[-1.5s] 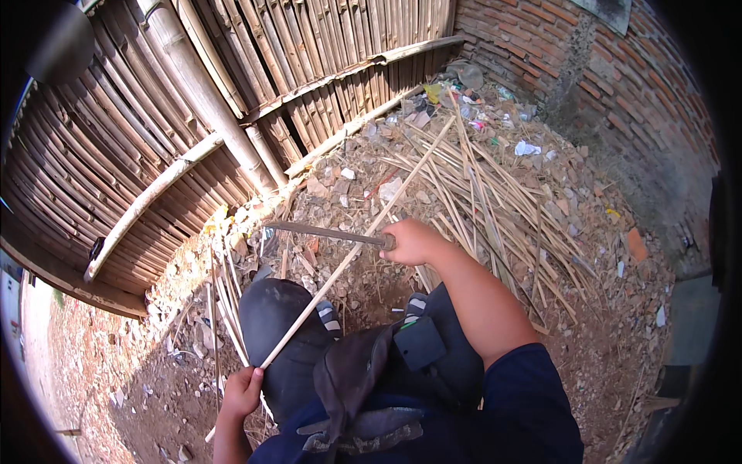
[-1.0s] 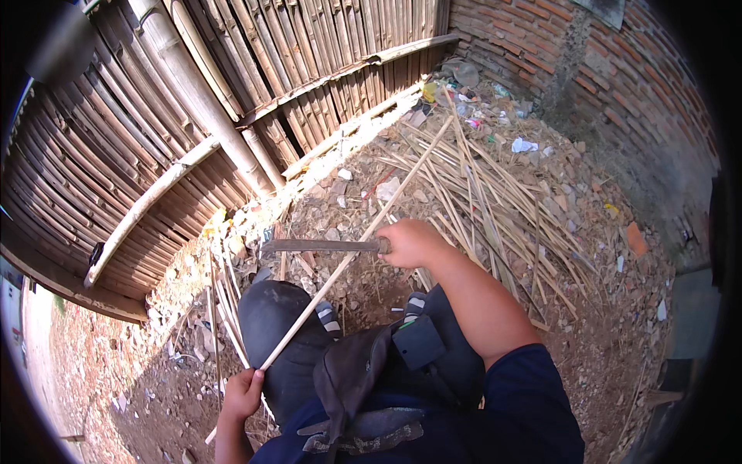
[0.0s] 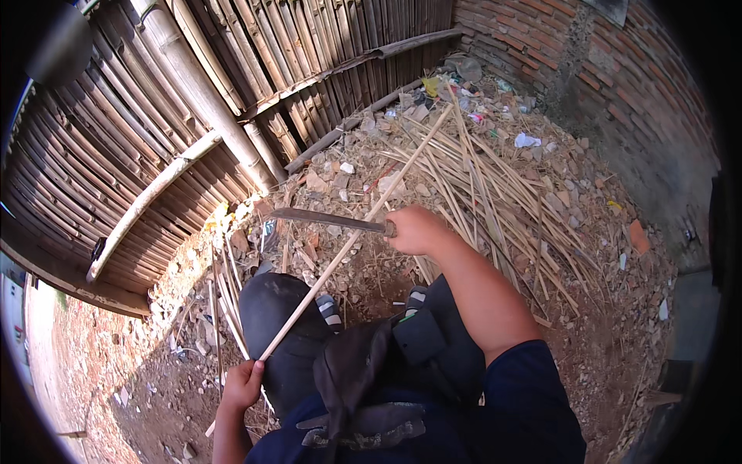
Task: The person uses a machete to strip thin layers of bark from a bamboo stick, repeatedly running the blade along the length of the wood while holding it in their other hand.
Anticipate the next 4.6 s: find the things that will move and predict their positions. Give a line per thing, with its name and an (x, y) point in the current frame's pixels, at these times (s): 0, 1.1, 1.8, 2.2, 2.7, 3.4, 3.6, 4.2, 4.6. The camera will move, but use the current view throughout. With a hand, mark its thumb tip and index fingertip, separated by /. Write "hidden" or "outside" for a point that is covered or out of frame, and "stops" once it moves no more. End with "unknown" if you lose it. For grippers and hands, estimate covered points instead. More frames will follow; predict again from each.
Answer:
machete: (334, 220) (335, 213) (340, 210) (340, 208) (341, 207) (367, 187) (341, 219) (327, 236) (345, 223)
right hand: (390, 241)/(391, 230) (389, 237)/(391, 223) (394, 234)/(394, 219) (393, 233)/(394, 219) (393, 233)/(394, 218) (408, 225)/(410, 212) (401, 236)/(403, 224) (398, 243)/(394, 233) (405, 241)/(411, 228)

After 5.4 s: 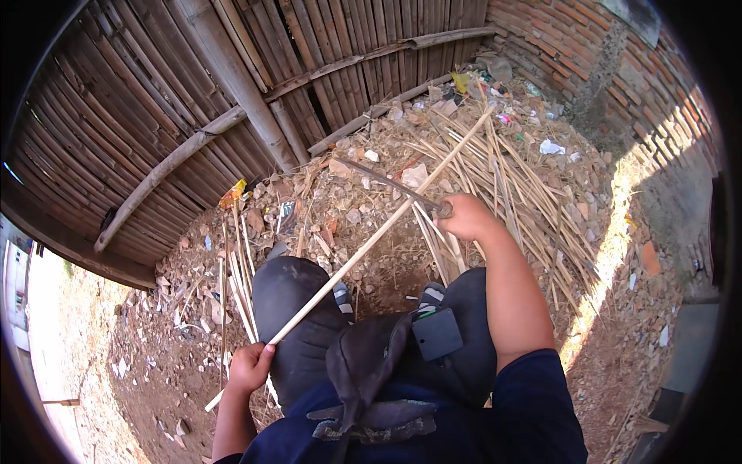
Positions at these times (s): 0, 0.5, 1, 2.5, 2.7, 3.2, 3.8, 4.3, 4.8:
machete: (390, 182) (374, 204) (386, 183) (378, 192) (378, 192) (373, 199) (395, 176) (387, 185) (388, 182)

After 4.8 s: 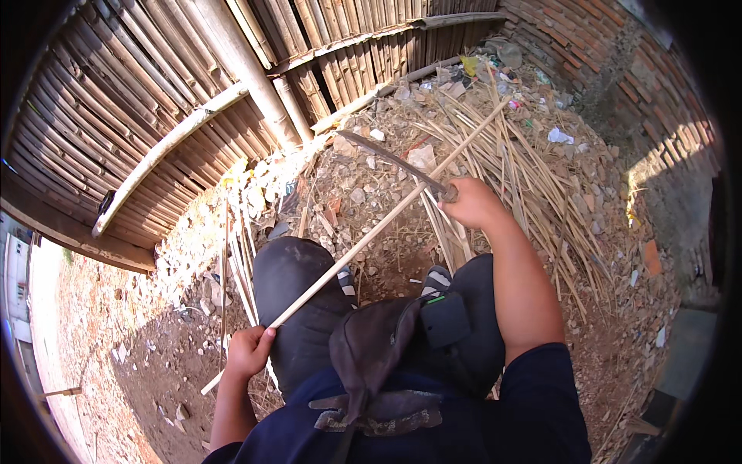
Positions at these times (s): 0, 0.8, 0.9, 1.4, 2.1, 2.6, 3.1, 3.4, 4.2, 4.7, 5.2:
machete: (397, 161) (377, 184) (378, 185) (383, 171) (378, 175) (378, 178) (377, 177) (387, 164) (377, 174) stops
right hand: (440, 207)/(447, 192) (432, 216)/(437, 199) (434, 216)/(438, 201) (433, 210)/(440, 194) (431, 213)/(436, 201) (432, 213)/(436, 198) (433, 213)/(436, 195) (435, 210)/(441, 194) (429, 217)/(432, 198) stops

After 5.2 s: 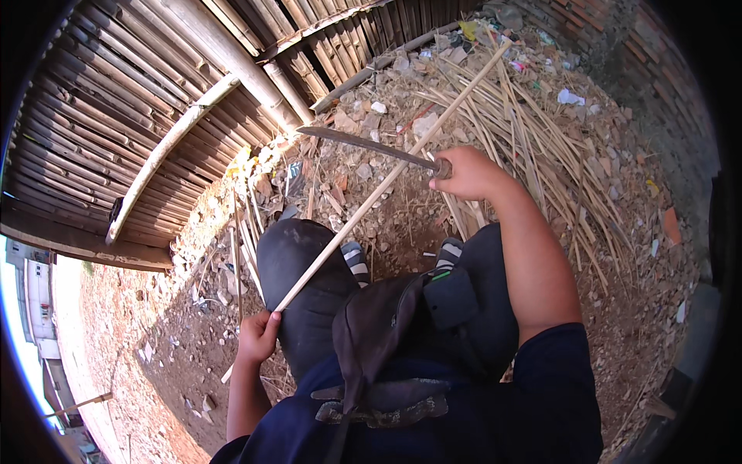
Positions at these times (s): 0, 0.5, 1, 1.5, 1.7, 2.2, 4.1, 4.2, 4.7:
machete: (374, 146) (375, 147) (374, 146) (378, 145) (365, 181) (373, 159) (365, 175) stops
long thin bamboo stick: (373, 198) (374, 197) (375, 196) (371, 206) (373, 214) (376, 204) hidden hidden (369, 201)
right hand: (434, 186)/(435, 162) (435, 187)/(437, 161) (436, 184)/(439, 161) (442, 179)/(436, 164) (445, 190)/(435, 175) (440, 183)/(441, 169) (439, 197)/(436, 182) stops

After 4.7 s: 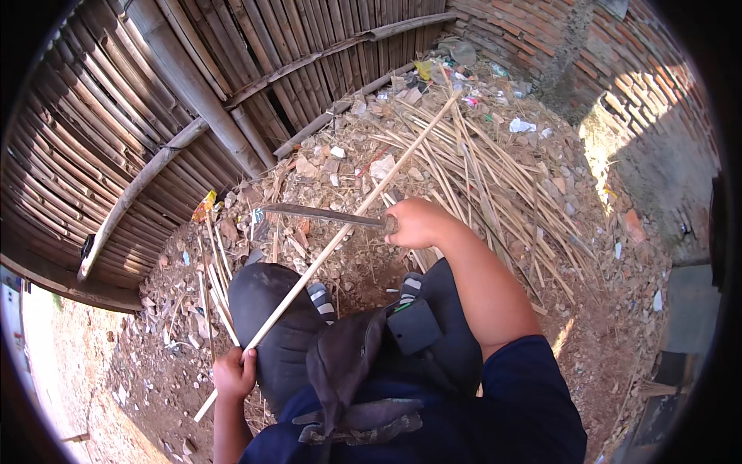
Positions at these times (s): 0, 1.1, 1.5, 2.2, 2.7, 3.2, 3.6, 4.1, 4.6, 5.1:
machete: (330, 215) (341, 205) (335, 217) (346, 195) (338, 199) (353, 182) (350, 179) stops
long thin bamboo stick: (333, 242) (339, 243) (339, 253) (346, 241) (345, 238) (342, 244) (344, 240) (344, 238) stops
right hand: (398, 238)/(396, 221) (398, 234)/(399, 218) (396, 238)/(395, 222) (402, 227)/(408, 211) (397, 230)/(398, 214) (403, 221)/(409, 205) (401, 221)/(408, 202) stops

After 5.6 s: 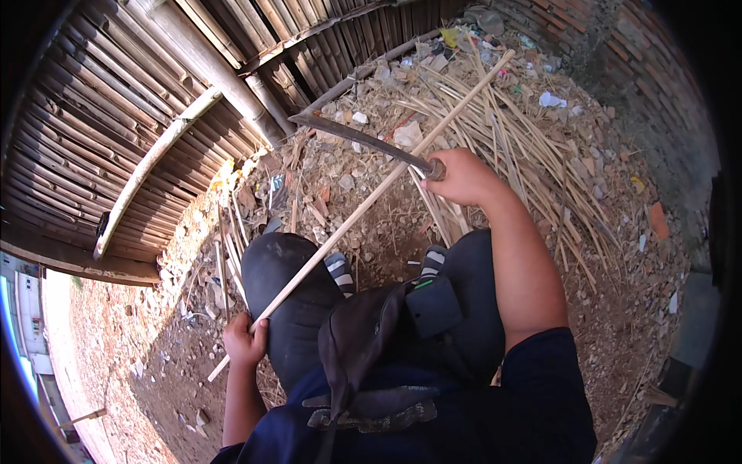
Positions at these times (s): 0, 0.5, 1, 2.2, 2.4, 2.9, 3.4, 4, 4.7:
machete: (366, 139) (367, 139) (368, 141) (398, 123) (362, 154) (364, 135) (404, 121) (557, 146) (518, 206)
long thin bamboo stick: (366, 204) (368, 204) (371, 201) (360, 216) (361, 213) (347, 200) (212, 207) hidden hidden
left hand: (264, 319)/(250, 332) (264, 319)/(249, 332) (263, 319)/(249, 331) (264, 316)/(250, 329) (264, 318)/(250, 331) (262, 316)/(250, 331) (234, 348)/(235, 360) (281, 371)/(271, 370) (298, 353)/(287, 353)
right hand: (425, 188)/(429, 166) (426, 187)/(429, 166) (426, 187)/(429, 167) (436, 177)/(438, 165) (424, 191)/(426, 174) (423, 184)/(425, 168) (450, 168)/(458, 151) (537, 195)/(543, 196) (525, 255)/(534, 251)

